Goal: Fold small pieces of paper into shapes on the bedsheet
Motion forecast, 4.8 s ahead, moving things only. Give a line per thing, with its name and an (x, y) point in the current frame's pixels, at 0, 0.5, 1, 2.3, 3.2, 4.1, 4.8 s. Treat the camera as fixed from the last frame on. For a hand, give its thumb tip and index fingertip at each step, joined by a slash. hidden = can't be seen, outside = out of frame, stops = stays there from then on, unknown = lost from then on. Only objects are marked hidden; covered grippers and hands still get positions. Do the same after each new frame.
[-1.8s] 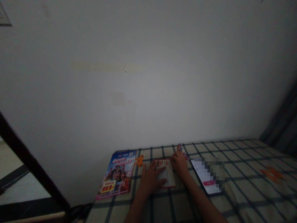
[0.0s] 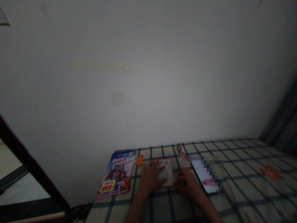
right hand: (177, 186)/(175, 185) (176, 178)/(174, 178) (173, 165)/(172, 166) (172, 160)/(171, 161) (176, 176)/(175, 178) (176, 180)/(176, 181) (172, 164)/(172, 166)

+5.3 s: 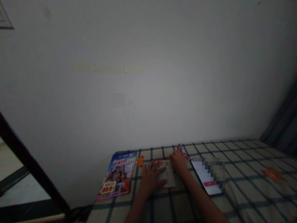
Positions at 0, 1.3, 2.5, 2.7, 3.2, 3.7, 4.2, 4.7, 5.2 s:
red and white printed paper piece: (164, 174) (162, 170) (165, 167) (166, 168) (166, 168) (167, 168) (168, 169) (170, 172) (170, 172)
left hand: (166, 182)/(165, 168) (166, 187)/(164, 172) (162, 174)/(164, 167) (161, 172)/(161, 160) (161, 172)/(163, 168) (163, 172)/(165, 168) (166, 174)/(166, 174) (164, 173)/(165, 171) (163, 173)/(164, 169)
right hand: (171, 157)/(170, 159) (169, 184)/(168, 171) (176, 171)/(174, 169) (176, 169)/(175, 164) (174, 171)/(172, 168) (173, 173)/(170, 167) (173, 172)/(170, 170) (175, 173)/(169, 169) (174, 174)/(168, 169)

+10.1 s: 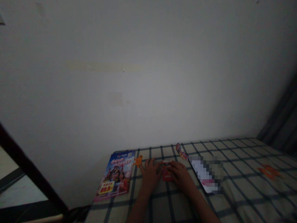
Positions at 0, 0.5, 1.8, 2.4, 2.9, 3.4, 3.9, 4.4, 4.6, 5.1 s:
right hand: (172, 173)/(166, 168) (172, 173)/(167, 168) (173, 166)/(171, 167) (173, 170)/(171, 167) (176, 179)/(170, 167) (175, 180)/(172, 167) (174, 172)/(172, 171) (174, 166)/(172, 166) (174, 166)/(172, 165) (175, 165)/(172, 162)

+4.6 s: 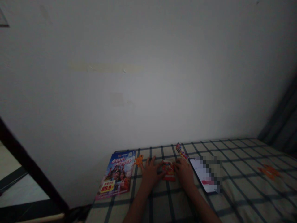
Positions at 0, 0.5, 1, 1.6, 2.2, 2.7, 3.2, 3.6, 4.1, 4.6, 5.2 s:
right hand: (175, 166)/(172, 165) (175, 164)/(173, 161) (174, 165)/(173, 164) (175, 174)/(172, 166) (176, 180)/(173, 166) (176, 173)/(174, 173) (174, 165)/(173, 165) (174, 160)/(174, 161) (175, 159)/(173, 161) (175, 165)/(175, 167) (176, 173)/(176, 175)

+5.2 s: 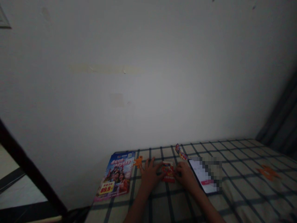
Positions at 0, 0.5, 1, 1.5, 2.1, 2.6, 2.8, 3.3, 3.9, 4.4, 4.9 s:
red and white printed paper piece: (168, 172) (168, 173) (168, 172) (168, 172) (168, 173) (168, 172) (166, 170) (165, 170) (166, 169) (169, 169) (170, 166)
left hand: (166, 173)/(162, 163) (165, 173)/(162, 163) (166, 173)/(162, 163) (166, 174)/(162, 163) (165, 174)/(163, 163) (164, 172)/(161, 162) (163, 171)/(159, 162) (158, 168)/(157, 163) (157, 167)/(157, 166) (161, 172)/(160, 169) (162, 175)/(162, 168)
right hand: (176, 174)/(175, 176) (177, 181)/(175, 183) (176, 177)/(174, 177) (173, 166)/(173, 168) (174, 160)/(172, 161) (173, 164)/(170, 162) (170, 170)/(167, 168) (170, 171)/(166, 168) (168, 177)/(166, 168) (175, 166)/(172, 162) (176, 169)/(173, 163)

